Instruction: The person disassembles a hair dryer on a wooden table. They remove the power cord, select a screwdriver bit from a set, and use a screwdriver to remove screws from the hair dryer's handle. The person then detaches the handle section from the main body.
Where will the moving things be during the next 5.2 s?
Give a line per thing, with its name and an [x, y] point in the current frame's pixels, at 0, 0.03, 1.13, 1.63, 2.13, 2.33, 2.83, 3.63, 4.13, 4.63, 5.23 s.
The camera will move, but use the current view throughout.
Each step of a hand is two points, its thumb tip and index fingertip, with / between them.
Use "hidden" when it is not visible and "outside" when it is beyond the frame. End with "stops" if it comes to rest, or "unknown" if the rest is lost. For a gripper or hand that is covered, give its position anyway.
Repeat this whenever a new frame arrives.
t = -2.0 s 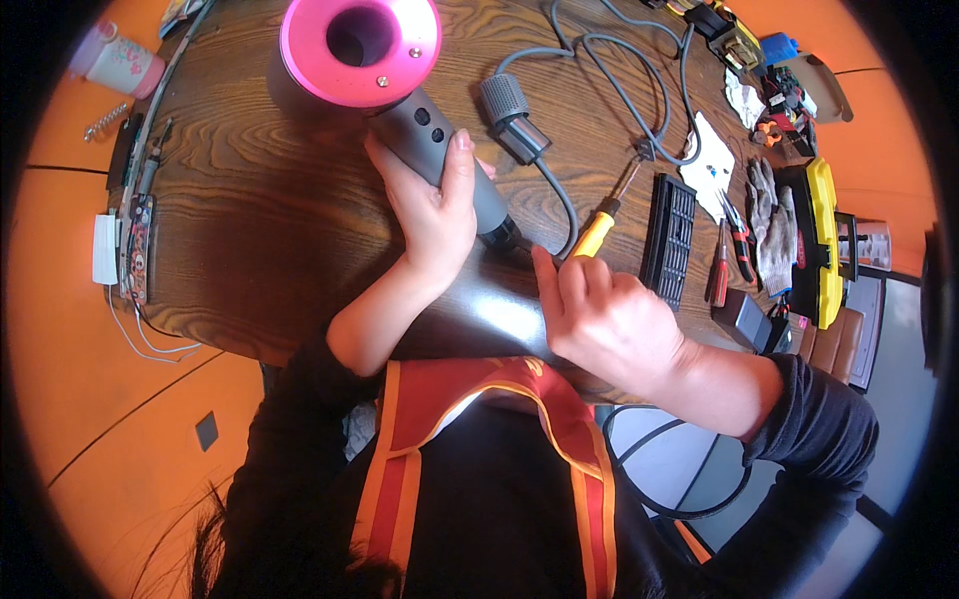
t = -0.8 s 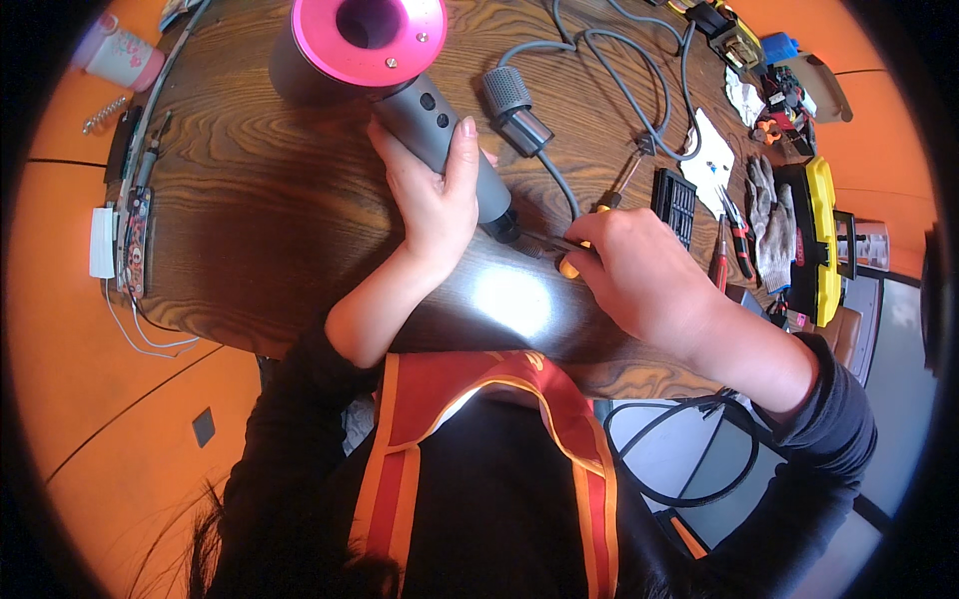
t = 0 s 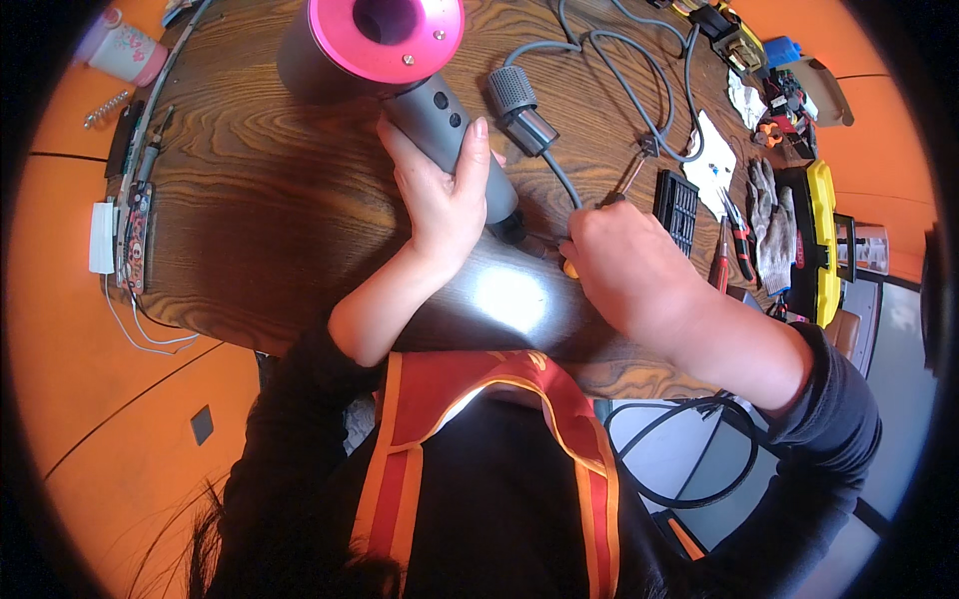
grey and pink hair dryer: [427, 102] [427, 102] [392, 99] [386, 99] [394, 100] [399, 100] [407, 101] [411, 104] [398, 100] [406, 86] [518, 97]
dark grey precision screwdriver: [560, 246] [560, 246] [760, 237] [642, 269] [614, 275] [596, 282] [590, 281] [611, 285] [664, 274] [658, 280] [708, 243]
small metal screwdriver bit: hidden hidden hidden hidden hidden hidden hidden hidden hidden [596, 259] [686, 181]
left hand: [474, 124]/[425, 97] [473, 123]/[423, 98] [417, 96]/[434, 103] [430, 99]/[423, 99] [447, 104]/[413, 96] [447, 103]/[416, 94] [461, 109]/[423, 96] [466, 116]/[428, 97] [446, 103]/[416, 96] [405, 83]/[401, 91] [466, 138]/[431, 114]
right hand: [584, 261]/[588, 261] [583, 259]/[586, 257] [733, 244]/[734, 196] [596, 267]/[629, 246] [559, 261]/[582, 254] [548, 264]/[559, 249] [547, 262]/[564, 244] [580, 274]/[608, 271] [662, 266]/[663, 263] [678, 274]/[671, 275] [705, 244]/[711, 245]

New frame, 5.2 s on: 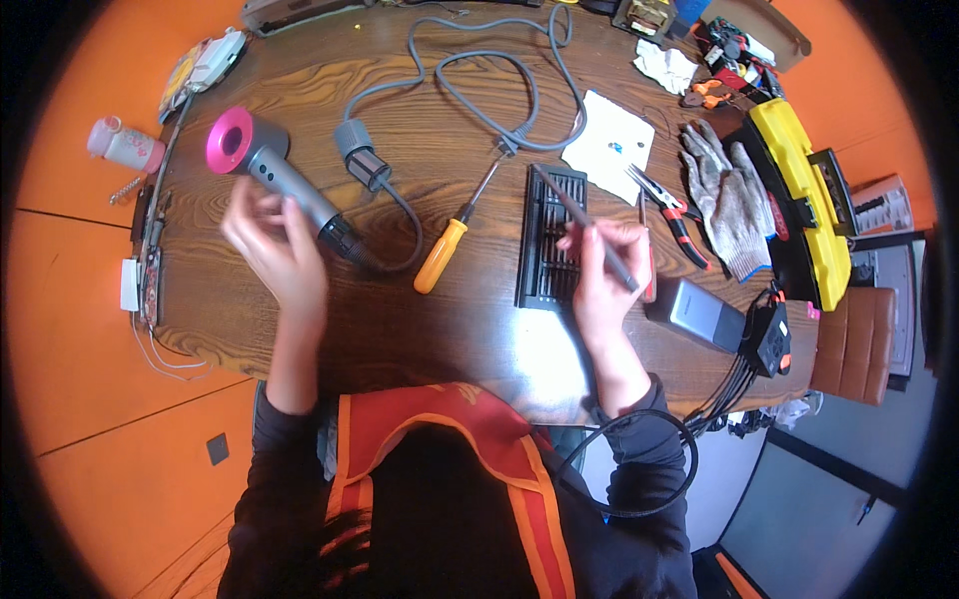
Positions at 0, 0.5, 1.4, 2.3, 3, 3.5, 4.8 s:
dark grey precision screwdriver: [590, 229] [525, 287] [632, 232] [634, 233] [617, 234] [606, 232] [624, 228]
small metal screwdriver bit: [536, 168] [464, 207] hidden [601, 195] hidden hidden hidden
left hand: [304, 194]/[285, 183] [454, 209]/[485, 206] [529, 214]/[533, 202] [540, 212]/[548, 205] [546, 209]/[551, 199] [528, 201]/[533, 191] [515, 226]/[519, 220]
right hand: [584, 231]/[597, 230] [514, 304]/[522, 284] [651, 210]/[641, 235] [605, 208]/[598, 212] [591, 214]/[584, 224] [586, 217]/[588, 236] [669, 219]/[642, 219]

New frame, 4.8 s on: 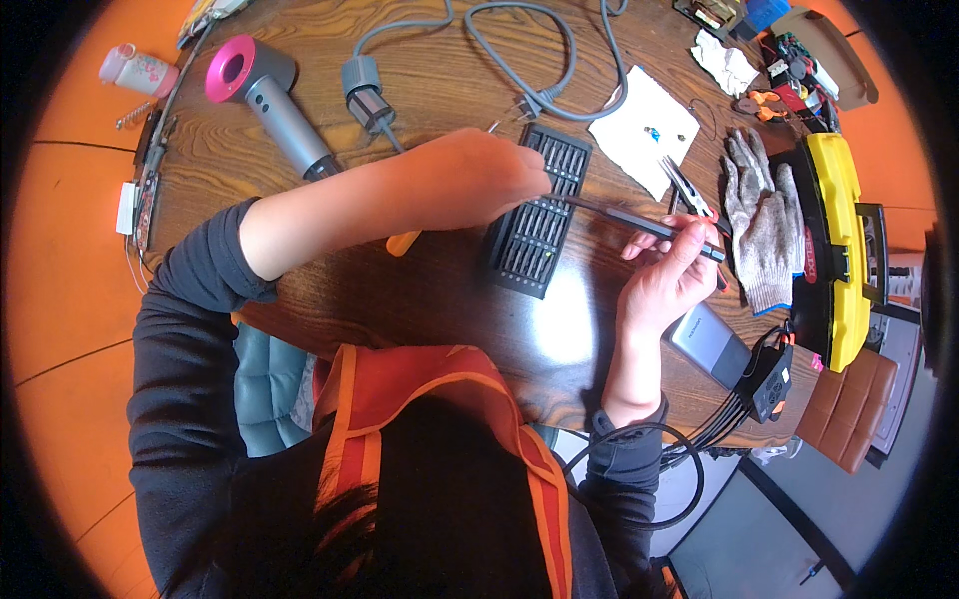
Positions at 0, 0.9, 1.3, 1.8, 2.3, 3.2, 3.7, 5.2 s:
grey and pink hair dryer: [274, 105] [289, 106] [297, 101] [302, 100] [298, 92] [265, 96] [258, 108] [246, 161]
dark grey precision screwdriver: [644, 226] [553, 177] [380, 206] [359, 174] [336, 178] [360, 226] [396, 228] [387, 282]
left hand: [522, 197]/[528, 191] [288, 119]/[318, 110] [306, 105]/[334, 96] [311, 101]/[336, 94] [310, 96]/[332, 91] [289, 111]/[299, 99] [290, 123]/[289, 112] [282, 177]/[268, 143]
right hand: [699, 229]/[667, 221] [591, 194]/[583, 174] [379, 219]/[383, 188] [354, 183]/[356, 163] [328, 179]/[334, 175] [377, 243]/[358, 209] [418, 252]/[411, 234] [401, 305]/[392, 280]

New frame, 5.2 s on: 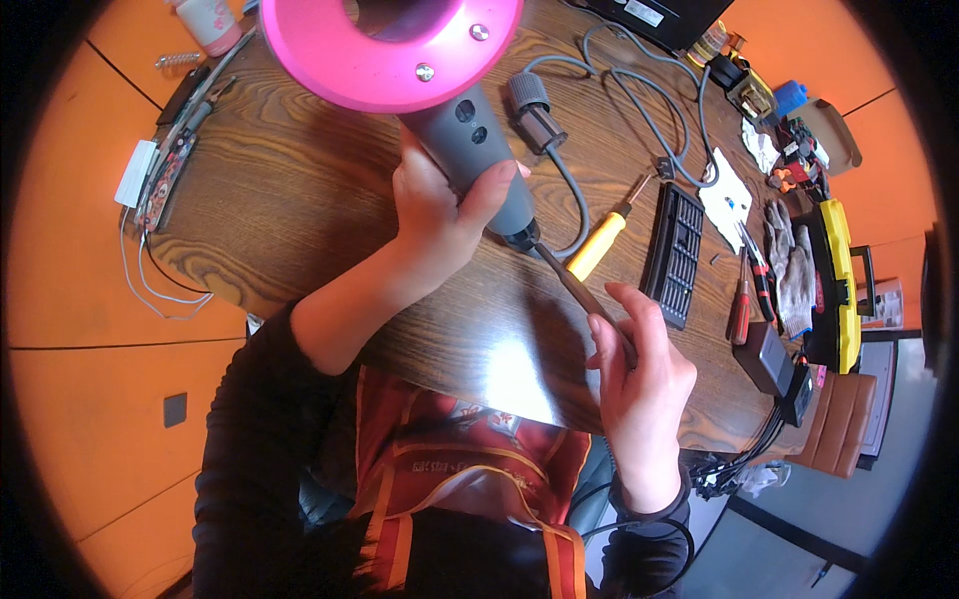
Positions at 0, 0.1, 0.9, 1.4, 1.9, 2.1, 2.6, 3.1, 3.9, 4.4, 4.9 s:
grey and pink hair dryer: [450, 123] [450, 124] [440, 113] [398, 93] [402, 99] [402, 102] [409, 110] [394, 100] [387, 113] stops
dark grey precision screwdriver: [590, 304] [592, 304] [588, 293] [623, 331] [595, 305] [590, 299] [604, 286] [599, 244] [602, 254] stops
left hand: [504, 160]/[465, 118] [501, 159]/[465, 118] [488, 151]/[467, 121] [414, 104]/[459, 103] [429, 126]/[462, 109] [437, 129]/[466, 118] [468, 154]/[458, 116] [452, 129]/[431, 106] [444, 145]/[436, 112] [445, 146]/[446, 119] [450, 145]/[444, 113]
right hand: [597, 330]/[609, 301] [599, 322]/[610, 296] [609, 333]/[605, 308] [630, 371]/[647, 354] [607, 347]/[616, 323] [607, 345]/[609, 322] [609, 310]/[621, 256] [619, 266]/[631, 236] [615, 274]/[634, 247] [622, 270]/[648, 249] [623, 272]/[652, 246]

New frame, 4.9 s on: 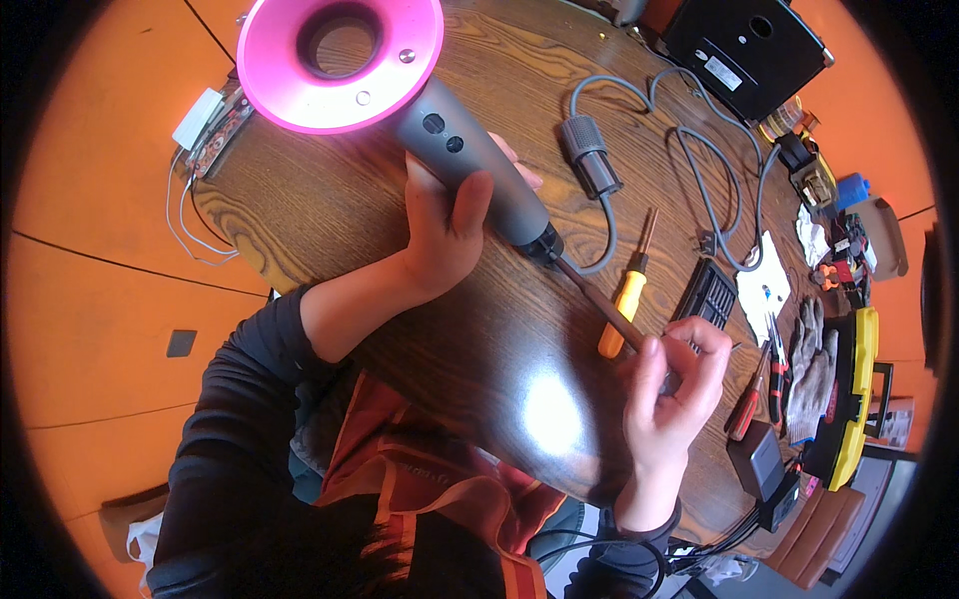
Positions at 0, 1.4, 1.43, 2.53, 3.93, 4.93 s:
dark grey precision screwdriver: [617, 320] [623, 325] [623, 325] [658, 342] [622, 347] [613, 331]
left hand: [484, 176]/[491, 140] [486, 176]/[490, 138] [486, 177]/[490, 139] [488, 168]/[493, 140] [470, 163]/[499, 150] [478, 181]/[474, 130]
right hand: [632, 342]/[669, 323] [641, 342]/[667, 335] [639, 343]/[665, 335] [671, 366]/[696, 360] [613, 364]/[650, 364] [601, 355]/[638, 342]

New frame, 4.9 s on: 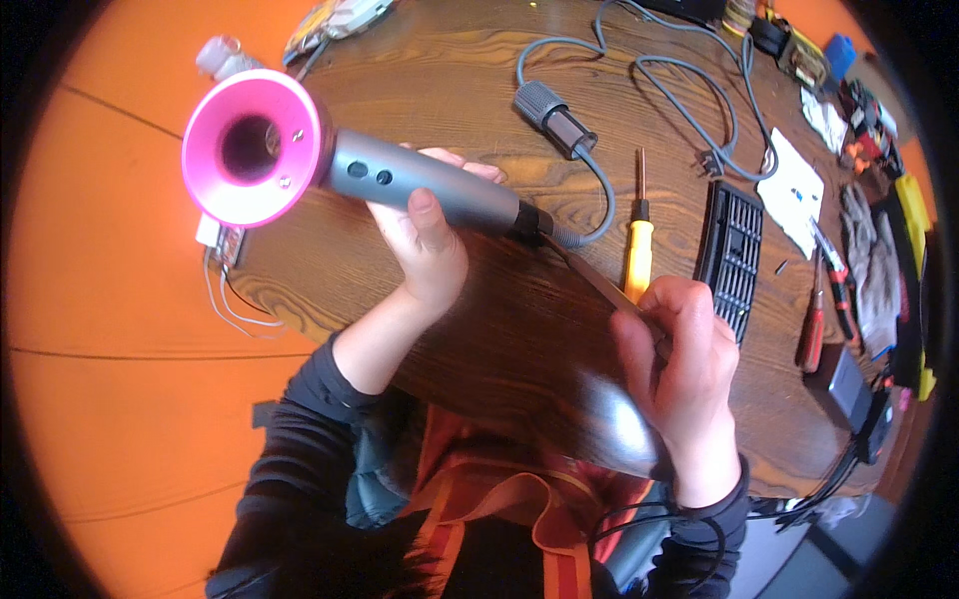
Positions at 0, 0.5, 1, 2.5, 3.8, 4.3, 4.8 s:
grey and pink hair dryer: [367, 168] [356, 171] [359, 166] [366, 160] [414, 147] stops
dark grey precision screwdriver: [611, 294] [629, 287] [630, 288] [639, 284] [652, 219] [641, 208] [651, 200]
left hand: [416, 196]/[416, 150] [401, 201]/[388, 141] [394, 193]/[390, 139] [401, 185]/[401, 142] [459, 153]/[451, 139] stops
right hand: [610, 323]/[639, 297] [626, 297]/[654, 283] [617, 301]/[651, 277] [636, 312]/[678, 298] [648, 232]/[704, 208] [649, 205]/[708, 170] [663, 206]/[737, 160]

